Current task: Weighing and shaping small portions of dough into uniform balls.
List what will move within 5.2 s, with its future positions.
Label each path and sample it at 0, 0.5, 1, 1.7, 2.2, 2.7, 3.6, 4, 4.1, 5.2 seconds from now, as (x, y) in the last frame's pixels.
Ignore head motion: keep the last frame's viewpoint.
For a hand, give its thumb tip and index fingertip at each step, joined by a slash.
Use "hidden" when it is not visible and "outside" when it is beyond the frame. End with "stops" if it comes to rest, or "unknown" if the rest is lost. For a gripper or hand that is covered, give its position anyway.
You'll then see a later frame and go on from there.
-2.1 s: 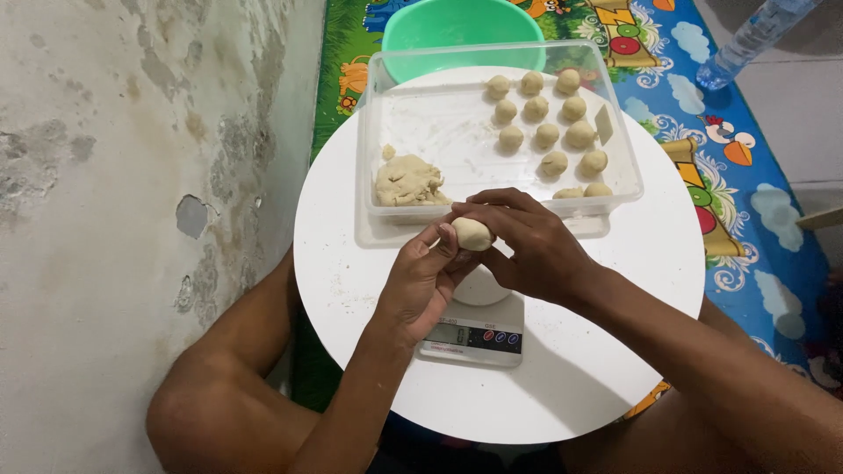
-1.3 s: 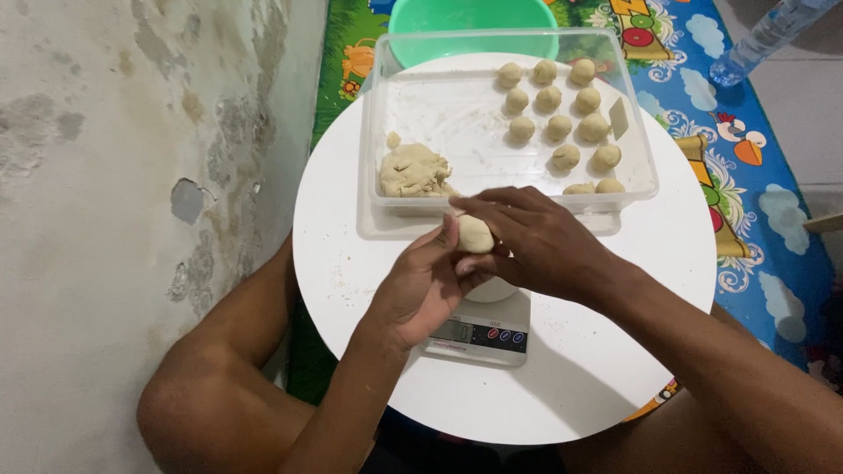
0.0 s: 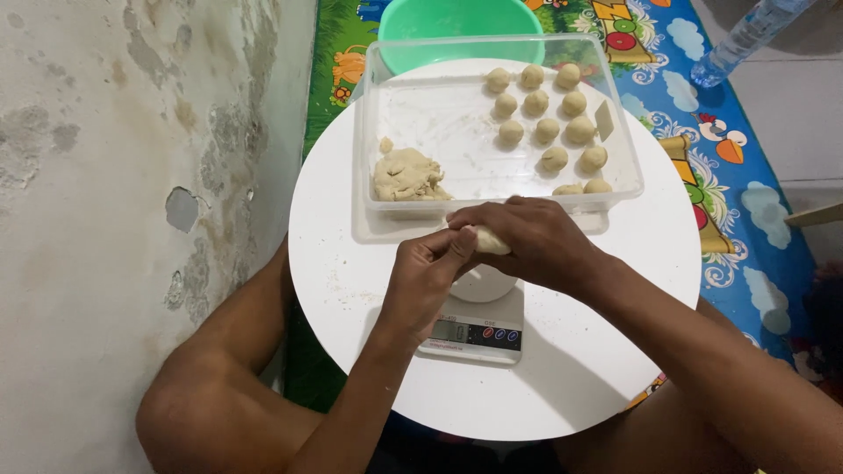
small pale dough ball: (489, 241) (474, 251) (492, 239) (497, 233) (501, 229) (509, 243) (488, 220) (479, 209) (462, 212) (477, 213)
left hand: (472, 226)/(494, 243) (458, 232)/(470, 237) (478, 253)/(481, 239) (409, 211)/(413, 204) (507, 241)/(457, 194) (508, 262)/(483, 218) (522, 266)/(494, 219) (462, 222)/(462, 198) (448, 212)/(450, 193) (485, 229)/(472, 200)
right hand: (463, 250)/(456, 221) (447, 308)/(433, 225) (472, 276)/(453, 230) (530, 139)/(537, 220) (491, 168)/(464, 216) (491, 169)/(484, 255) (522, 149)/(503, 200) (525, 171)/(459, 189) (490, 213)/(445, 203) (506, 207)/(476, 189)

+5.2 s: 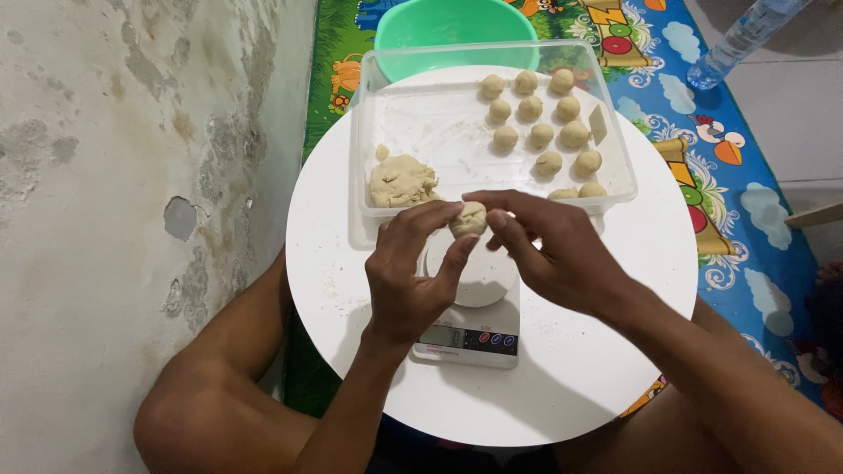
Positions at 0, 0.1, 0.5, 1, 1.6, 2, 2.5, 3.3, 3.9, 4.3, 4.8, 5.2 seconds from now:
small pale dough ball: (468, 220) (460, 217) (474, 239) (482, 233) (471, 251) (465, 244) (464, 257) (477, 250) (480, 246) (478, 239) (497, 246) hidden
left hand: (476, 236)/(462, 207) (465, 229)/(457, 202) (471, 238)/(475, 231) (482, 235)/(480, 218) (462, 236)/(456, 254) (471, 237)/(490, 228) (453, 231)/(464, 250) (469, 243)/(484, 246) (495, 266)/(480, 249) (480, 247)/(470, 245) (483, 236)/(493, 244) (445, 245)/(421, 207)
right hand: (496, 214)/(467, 196) (485, 234)/(475, 194) (483, 244)/(485, 229) (498, 230)/(499, 227) (463, 272)/(465, 246) (473, 232)/(486, 266) (459, 270)/(482, 274) (479, 234)/(511, 282) (483, 227)/(511, 268) (504, 193)/(469, 219) (529, 168)/(445, 197) (501, 174)/(487, 248)

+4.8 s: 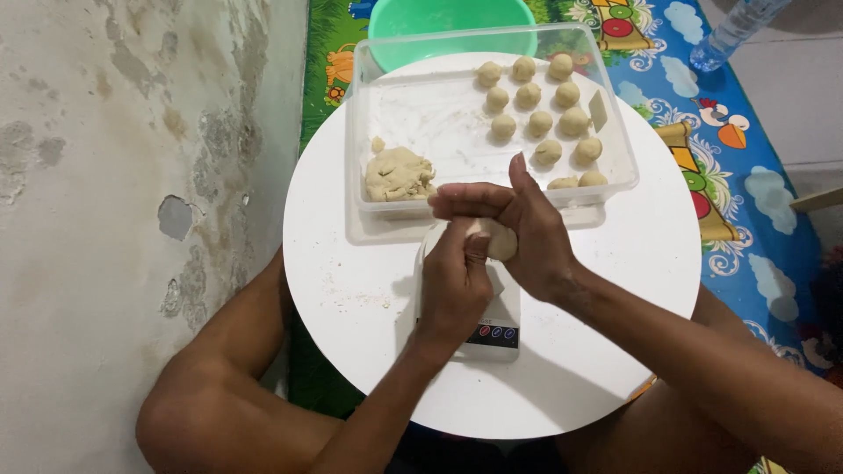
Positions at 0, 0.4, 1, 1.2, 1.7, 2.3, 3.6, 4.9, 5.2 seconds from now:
small pale dough ball: (494, 240) hidden hidden hidden hidden hidden (441, 307) hidden hidden
left hand: (480, 230)/(491, 238) (438, 239)/(416, 201) (431, 194)/(508, 185) (469, 218)/(523, 200) (418, 229)/(517, 193) (397, 246)/(413, 162) (352, 249)/(389, 160) (469, 301)/(460, 224) (361, 261)/(378, 183)
right hand: (526, 160)/(442, 190) (497, 166)/(484, 242) (435, 283)/(420, 237) (469, 239)/(469, 158) (495, 245)/(469, 118) (468, 293)/(415, 176) (518, 285)/(482, 162) (467, 312)/(465, 204) (446, 349)/(424, 243)

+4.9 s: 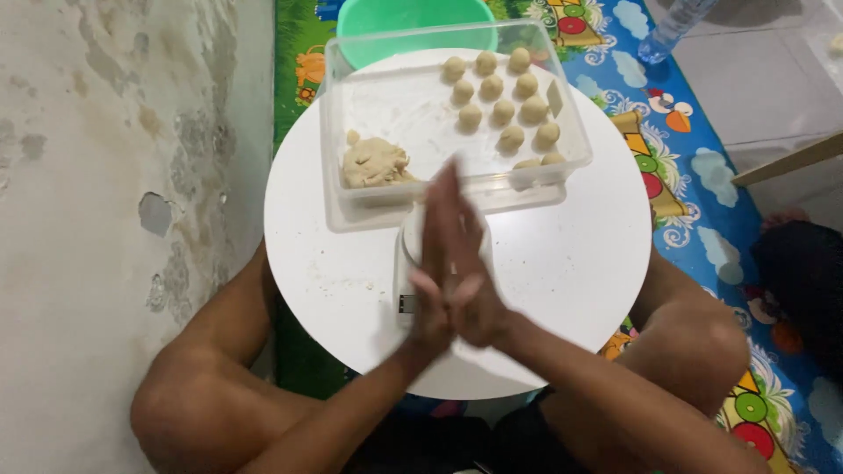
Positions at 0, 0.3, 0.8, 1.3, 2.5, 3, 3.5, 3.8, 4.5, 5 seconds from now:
small pale dough ball: hidden hidden (406, 270) (394, 264) (433, 232) (433, 240) (426, 234) stops
left hand: (441, 268)/(428, 202) (338, 244)/(348, 173) (316, 244)/(317, 155) (350, 174)/(353, 159) (415, 211)/(449, 221) (426, 226)/(453, 220) (420, 228)/(450, 211) (412, 217)/(448, 212) (414, 212)/(454, 225) (417, 206)/(452, 216)
right hand: (438, 275)/(427, 179) (423, 311)/(395, 221) (440, 242)/(398, 206) (391, 300)/(384, 243) (425, 246)/(419, 208) (428, 249)/(419, 218) (423, 255)/(414, 202) (408, 262)/(423, 188) (423, 233)/(417, 207) (423, 242)/(422, 200)

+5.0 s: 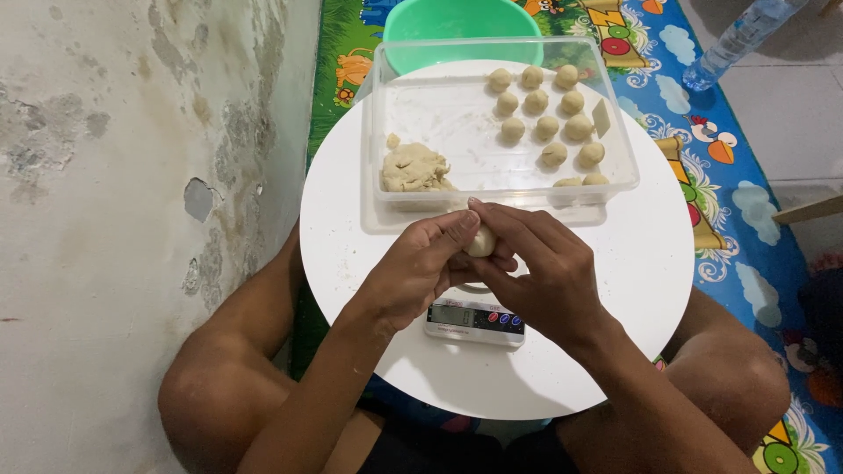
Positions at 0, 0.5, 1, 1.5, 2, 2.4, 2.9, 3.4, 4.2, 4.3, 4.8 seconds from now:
small pale dough ball: (479, 241) (489, 224) (490, 227) (475, 226) (474, 234) (475, 234) (471, 234) (473, 225) (473, 224) (479, 227) (480, 219)
left hand: (473, 214)/(501, 229) (494, 230)/(486, 212) (478, 217)/(509, 236) (453, 195)/(506, 229) (462, 199)/(479, 267) (461, 203)/(481, 268) (456, 201)/(468, 264) (441, 193)/(470, 259) (435, 200)/(478, 267) (452, 209)/(498, 240) (459, 208)/(490, 184)
right hand: (468, 250)/(476, 208) (479, 233)/(486, 200) (485, 240)/(488, 197) (477, 247)/(482, 200) (488, 243)/(483, 226) (486, 239)/(480, 241) (490, 236)/(484, 238) (484, 241)/(480, 229) (482, 242)/(475, 196) (485, 240)/(478, 201) (471, 236)/(478, 199)

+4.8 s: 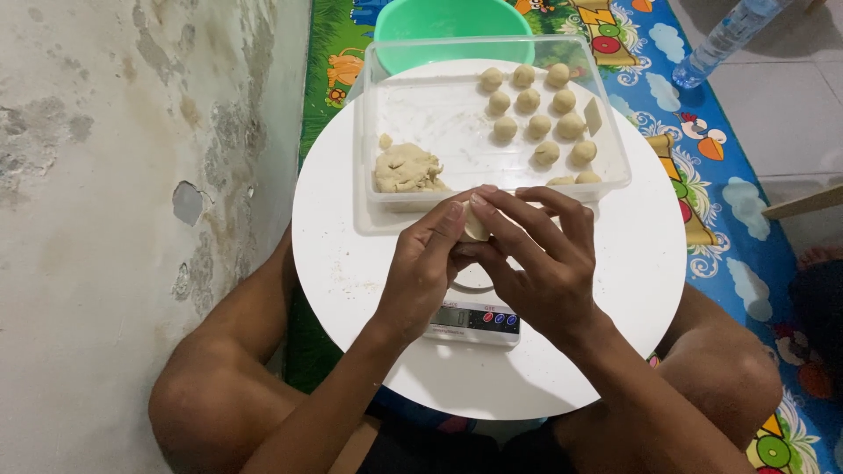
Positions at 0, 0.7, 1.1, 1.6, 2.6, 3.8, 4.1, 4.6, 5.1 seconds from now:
small pale dough ball: (476, 222) (469, 216) (475, 213) (481, 218) (487, 224) (490, 222) (490, 236) (483, 221) (477, 217)
left hand: (454, 211)/(485, 187) (446, 208)/(476, 187) (447, 213)/(471, 198) (477, 229)/(488, 208) (479, 233)/(481, 221) (473, 219)/(477, 235) (477, 229)/(484, 251) (465, 214)/(475, 222) (487, 228)/(477, 189)
right hand: (467, 239)/(473, 202) (492, 229)/(494, 224) (506, 217)/(500, 203) (505, 220)/(505, 203) (512, 222)/(507, 225) (503, 227)/(503, 209) (508, 226)/(502, 227) (489, 231)/(487, 206) (503, 212)/(485, 205)

